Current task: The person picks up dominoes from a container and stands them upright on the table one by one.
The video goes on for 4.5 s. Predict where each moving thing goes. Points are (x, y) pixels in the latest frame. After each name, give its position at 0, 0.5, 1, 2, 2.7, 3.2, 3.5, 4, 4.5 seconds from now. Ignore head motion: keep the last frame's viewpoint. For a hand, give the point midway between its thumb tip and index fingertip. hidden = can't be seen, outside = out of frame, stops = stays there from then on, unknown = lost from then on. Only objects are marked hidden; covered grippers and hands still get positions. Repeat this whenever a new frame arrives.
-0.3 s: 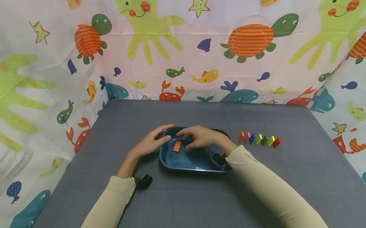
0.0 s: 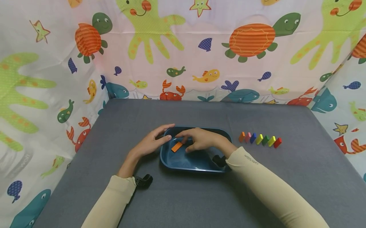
orange domino: (177, 147) (177, 147) (176, 147) (176, 149) (177, 151) (184, 147) (195, 140) (220, 130) (251, 127)
right hand: (182, 143) (179, 143) (179, 144) (177, 149) (177, 151) (185, 148) (196, 141) (221, 131) (250, 128)

